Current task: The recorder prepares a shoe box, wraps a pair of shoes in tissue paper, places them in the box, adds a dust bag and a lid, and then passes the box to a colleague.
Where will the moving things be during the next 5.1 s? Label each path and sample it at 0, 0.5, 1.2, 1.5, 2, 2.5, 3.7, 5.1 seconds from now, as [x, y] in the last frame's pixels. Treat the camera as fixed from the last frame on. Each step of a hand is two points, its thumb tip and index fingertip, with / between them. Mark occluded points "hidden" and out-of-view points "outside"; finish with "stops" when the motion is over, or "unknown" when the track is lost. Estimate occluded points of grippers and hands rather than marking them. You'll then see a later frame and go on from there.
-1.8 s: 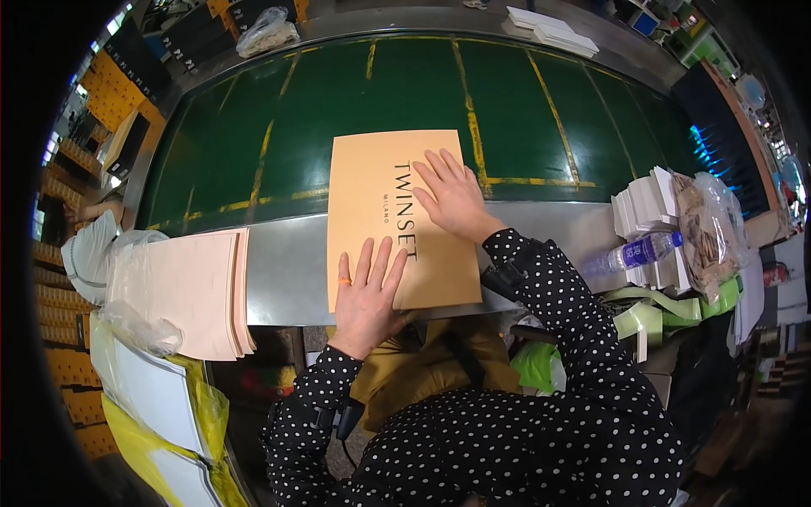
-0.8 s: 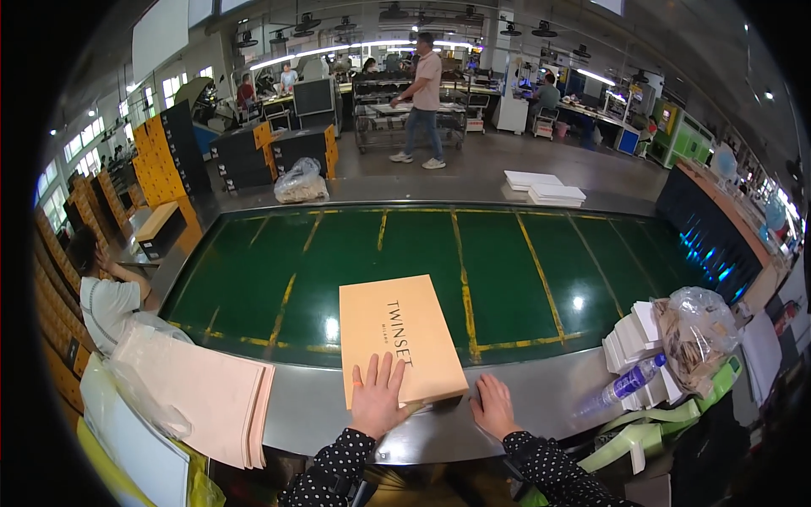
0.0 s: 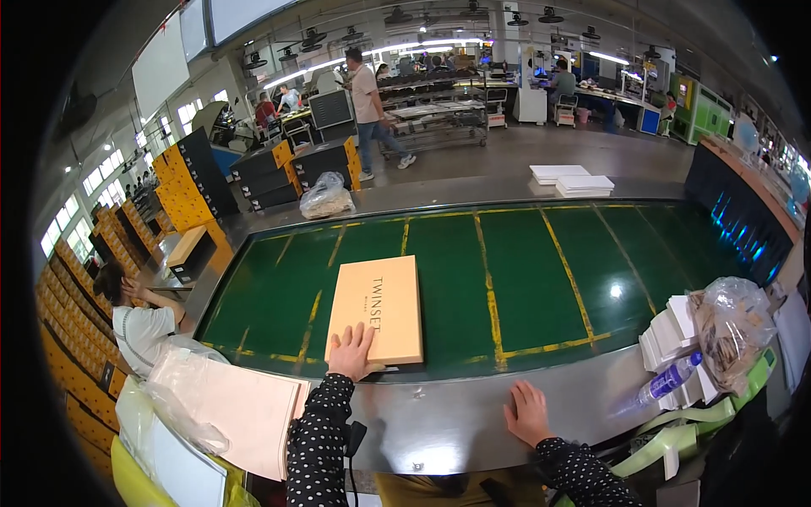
tan-lidded TWINSET shoe box: [376, 311] [357, 304] [357, 311] [333, 315] stops
left hand: [379, 368]/[370, 329] [340, 357]/[339, 325] [389, 383]/[373, 348] [400, 415]/[382, 395] [399, 415]/[385, 400] [399, 415]/[387, 400] [411, 411]/[397, 397] [380, 414]/[369, 399]
right hand: [506, 410]/[513, 391] [506, 409]/[512, 391] [506, 408]/[513, 391] [506, 408]/[513, 390] [509, 409]/[515, 390] [512, 408]/[517, 390] [522, 405]/[526, 386] [495, 404]/[501, 385]

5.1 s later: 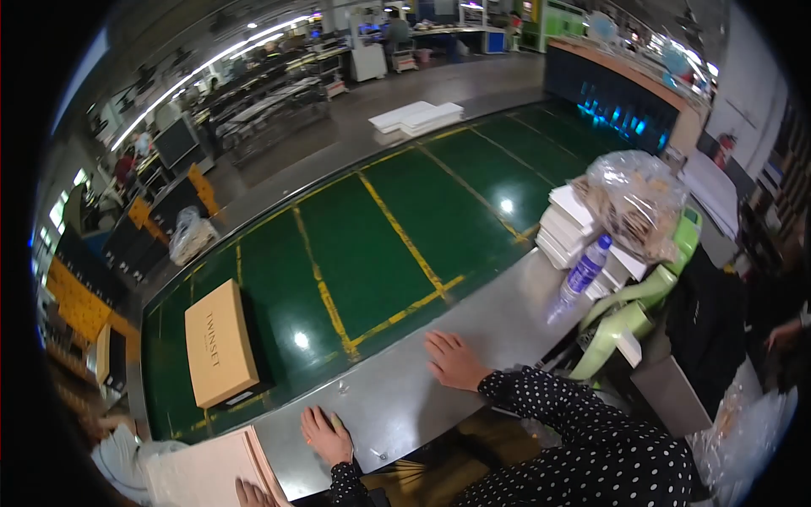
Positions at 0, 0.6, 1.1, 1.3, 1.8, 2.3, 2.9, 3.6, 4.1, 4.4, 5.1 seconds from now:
left hand: [340, 411]/[323, 401] [334, 415]/[316, 407] [343, 411]/[322, 404] [345, 411]/[322, 405] [348, 410]/[325, 405] [351, 411]/[328, 406] [349, 410]/[327, 405] [353, 407]/[328, 402] [353, 406]/[331, 402] [355, 405]/[332, 400] [361, 402]/[335, 397]

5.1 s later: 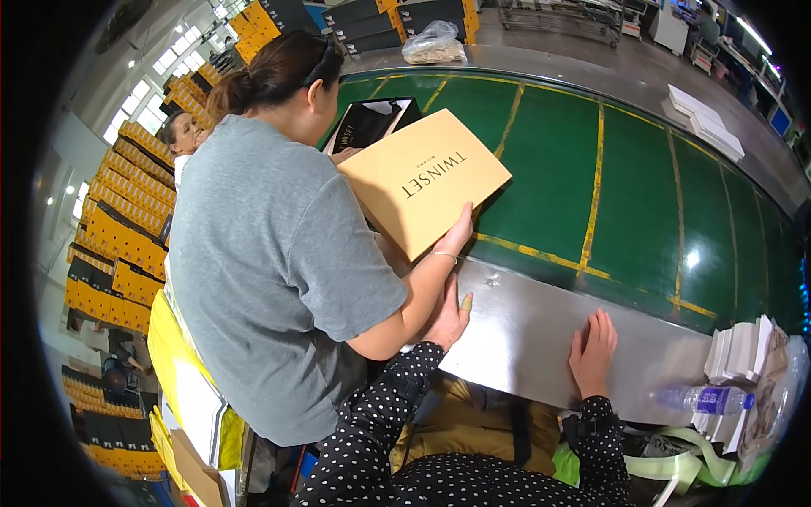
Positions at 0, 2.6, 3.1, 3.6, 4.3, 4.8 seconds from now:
left hand: [470, 298]/[452, 274] [487, 302]/[471, 280] unknown
right hand: [581, 336]/[594, 316] [595, 340]/[610, 320] [602, 340]/[615, 320] [608, 342]/[621, 324] [618, 335]/[629, 318] [628, 335]/[639, 318]

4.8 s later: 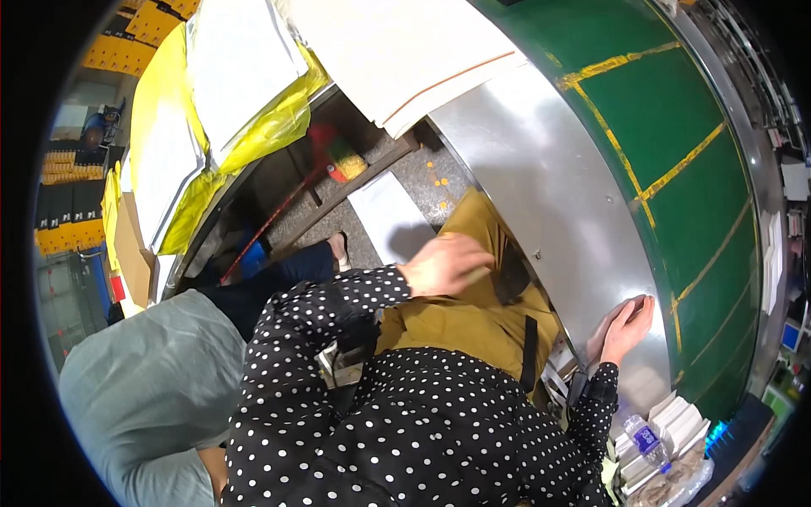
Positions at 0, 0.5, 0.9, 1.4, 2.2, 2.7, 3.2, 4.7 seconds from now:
left hand: [482, 270]/[487, 257] [368, 294]/[361, 288] [382, 304]/[376, 298] [384, 282]/[377, 279] [385, 296]/[380, 295] [364, 319]/[358, 312] [316, 310]/[311, 307] [335, 296]/[324, 294]
right hand: [633, 303]/[649, 297] [637, 303]/[652, 297] [637, 305]/[653, 296] [589, 213]/[605, 185] [539, 168]/[550, 141] [522, 171]/[535, 143] [531, 187]/[541, 157] [380, 206]/[379, 201]

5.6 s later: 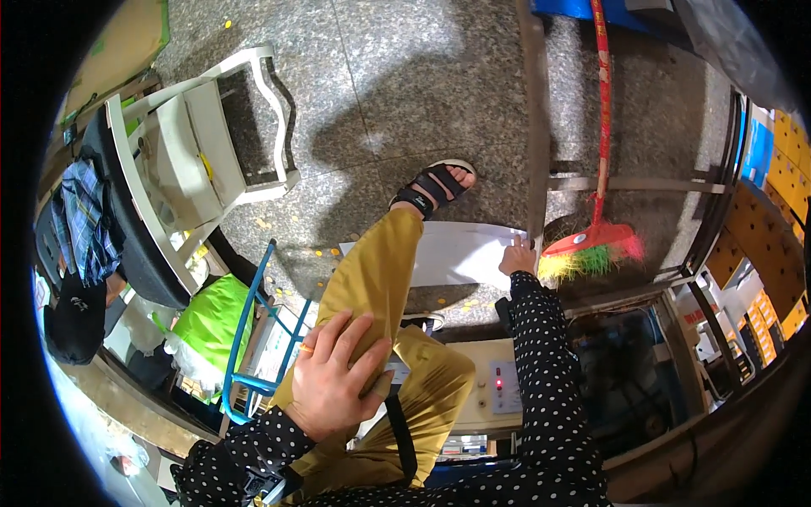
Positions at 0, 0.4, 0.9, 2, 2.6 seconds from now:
white paper sheet: [450, 253] [451, 256] [462, 323] outside outside
left hand: [383, 376]/[387, 344] [380, 372]/[385, 343] [383, 361]/[380, 329] [417, 481]/[465, 506] outside
right hand: [505, 260]/[507, 257] [497, 273]/[498, 270] [475, 349]/[479, 342] outside outside

